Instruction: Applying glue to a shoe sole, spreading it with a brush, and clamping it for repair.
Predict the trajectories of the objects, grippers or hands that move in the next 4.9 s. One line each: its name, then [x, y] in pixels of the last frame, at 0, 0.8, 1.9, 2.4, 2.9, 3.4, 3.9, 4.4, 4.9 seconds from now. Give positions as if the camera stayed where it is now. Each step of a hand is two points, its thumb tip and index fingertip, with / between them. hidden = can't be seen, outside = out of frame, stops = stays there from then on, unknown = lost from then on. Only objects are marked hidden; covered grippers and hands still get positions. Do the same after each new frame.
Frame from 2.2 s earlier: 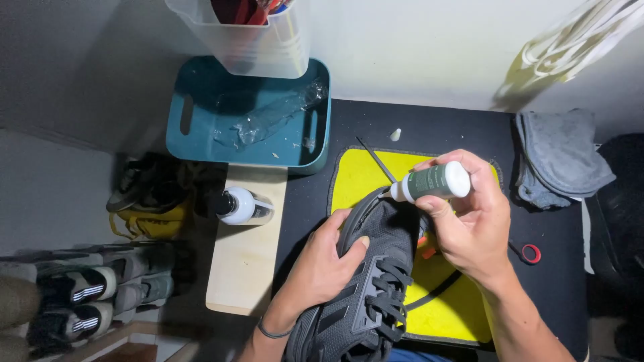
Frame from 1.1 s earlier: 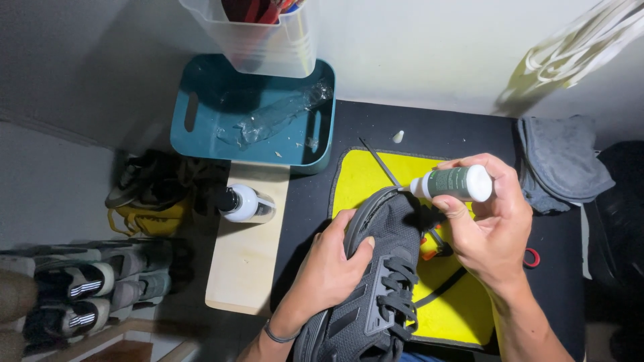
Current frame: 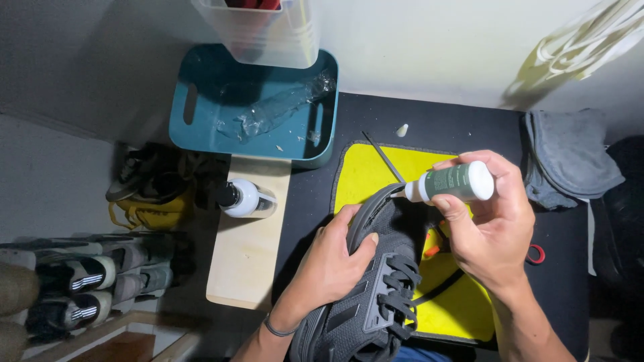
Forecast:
dark gray sneaker: [369, 284] [371, 283] [374, 273] [382, 273] [387, 255] [386, 254] [384, 256] [389, 257] [389, 276]
white glue bottle with green label: [451, 184] [453, 176] [461, 153] [450, 120] stops
thin blue paintbrush: hidden hidden hidden hidden hidden hidden outside outside [546, 198]
left hand: [373, 233]/[376, 213] [375, 234]/[375, 217] [377, 232]/[383, 212] [378, 241]/[374, 222] [373, 241]/[370, 217] [371, 243]/[366, 224] [371, 245]/[363, 228] [371, 249]/[370, 223] [381, 245]/[376, 226]
right hand: [438, 195]/[461, 161] [454, 179]/[464, 152] [449, 174]/[477, 141] [430, 132]/[462, 100] [450, 127]/[461, 156] [350, 26]/outside outside outside [491, 189]/[471, 170]

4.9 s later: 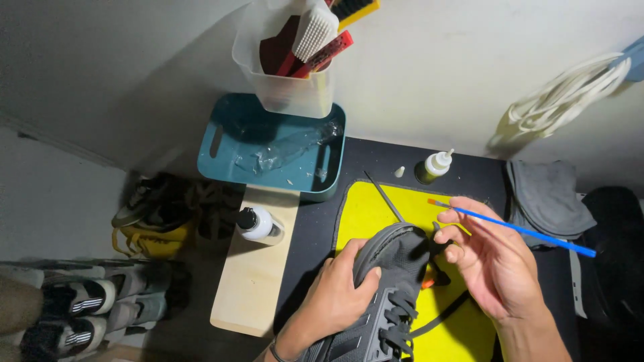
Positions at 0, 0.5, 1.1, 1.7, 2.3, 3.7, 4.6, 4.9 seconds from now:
dark gray sneaker: [384, 297] [383, 304] [386, 303] [382, 299] [381, 299] [392, 305] stops
thin blue paintbrush: [511, 227] [501, 221] [487, 212] [472, 219] [452, 202] [479, 258] [475, 253] [484, 260]
left hand: [377, 268]/[373, 252] [379, 268]/[374, 249] [386, 267]/[377, 245] [382, 260]/[380, 247] [380, 258]/[379, 244] [390, 271]/[382, 247] stops
right hand: [467, 220]/[451, 204] [461, 235]/[457, 224] [473, 212]/[471, 209] [445, 221]/[446, 222] [430, 210]/[430, 207] [446, 253]/[446, 254] [452, 253]/[452, 251] [460, 259]/[461, 258]

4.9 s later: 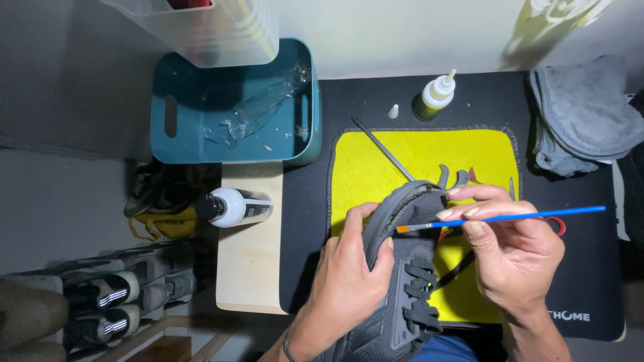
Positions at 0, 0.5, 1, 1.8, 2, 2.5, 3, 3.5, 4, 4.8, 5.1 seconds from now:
thin blue paintbrush: [501, 218] [487, 233] [485, 233] [491, 232] [492, 230] [496, 223] [520, 197] [506, 186] [508, 185] [500, 185] [505, 181]
right hand: [469, 221]/[471, 218] [451, 230]/[453, 227] [445, 233]/[449, 227] [449, 228]/[454, 225] [448, 226]/[457, 224] [455, 217]/[464, 217] [474, 193]/[482, 191] [462, 183]/[466, 186] [464, 183]/[467, 183] [459, 180]/[459, 186] [462, 176]/[466, 182]

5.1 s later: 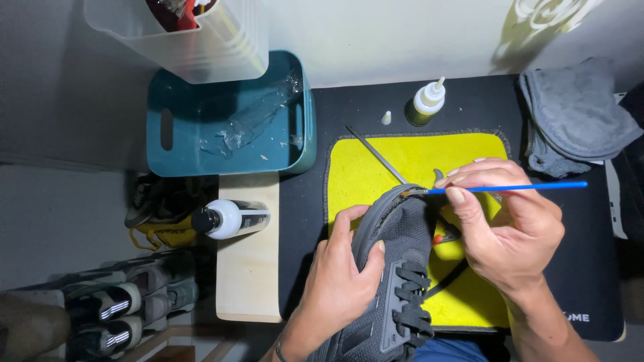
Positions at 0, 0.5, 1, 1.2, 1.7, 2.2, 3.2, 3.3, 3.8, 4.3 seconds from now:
dark gray sneaker: [387, 281] [388, 280] [389, 279] [388, 279] [386, 280] [364, 280] stops
thin blue paintbrush: [493, 188] [490, 194] [496, 202] [503, 205] [492, 210] [430, 218] [438, 200] [434, 200] [453, 201] [424, 213]
left hand: [385, 243]/[370, 214] [382, 241]/[370, 212] [384, 243]/[371, 211] [383, 243]/[370, 213] [380, 242]/[368, 213] [364, 235]/[359, 208] stops
right hand: [452, 184]/[456, 190] [451, 184]/[454, 191] [453, 189]/[456, 199] [462, 188]/[464, 199] [447, 199]/[453, 205] [396, 212]/[402, 212] [405, 198]/[408, 198] [403, 198]/[404, 198] [417, 193]/[420, 199] [392, 215]/[394, 210]

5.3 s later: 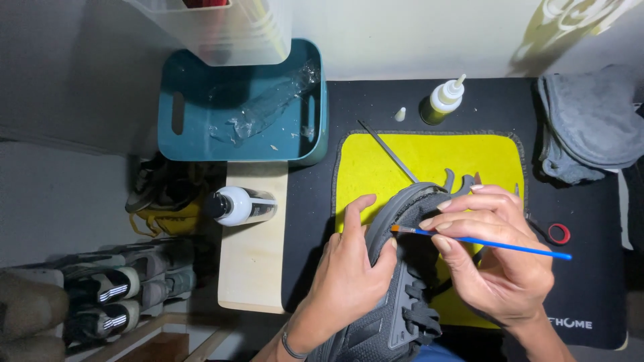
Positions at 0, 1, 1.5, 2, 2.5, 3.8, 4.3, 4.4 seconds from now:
dark gray sneaker: [399, 282] [399, 280] [400, 281] [406, 283] [408, 284] [419, 278] stops
thin blue paintbrush: [481, 242] [475, 236] [480, 247] [501, 247] [499, 250] [577, 218] [562, 180] [561, 177]
left hand: [391, 243]/[375, 202] [389, 241]/[373, 202] [392, 244]/[374, 202] [398, 247]/[374, 201] [402, 250]/[376, 201] [412, 257]/[384, 202] stops
right hand: [437, 235]/[440, 233] [434, 227]/[437, 227] [439, 233]/[440, 233] [454, 226]/[459, 232] [453, 231]/[453, 234] [522, 201]/[523, 210] [520, 181]/[520, 182] [525, 176]/[526, 174]

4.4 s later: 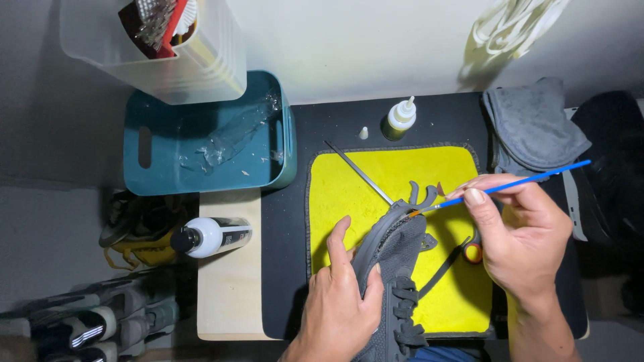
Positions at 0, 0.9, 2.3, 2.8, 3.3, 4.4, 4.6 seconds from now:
dark gray sneaker: [388, 290] [378, 292] [375, 294] [366, 292] [364, 285] [360, 285] [359, 284]
thin blue paintbrush: [499, 188] [454, 243] [434, 259] [526, 201] [477, 187] [326, 155] [318, 156]
left hand: [381, 271]/[350, 222] [368, 265]/[341, 219] [367, 266]/[339, 220] [355, 260]/[333, 218] [352, 259]/[330, 217] [345, 264]/[326, 220] [344, 265]/[325, 220]
right hand: [470, 189]/[471, 187] [413, 242]/[415, 244] [397, 253]/[398, 257] [501, 199]/[508, 194] [535, 188]/[473, 177] [337, 157]/[335, 163] [320, 156]/[323, 161]

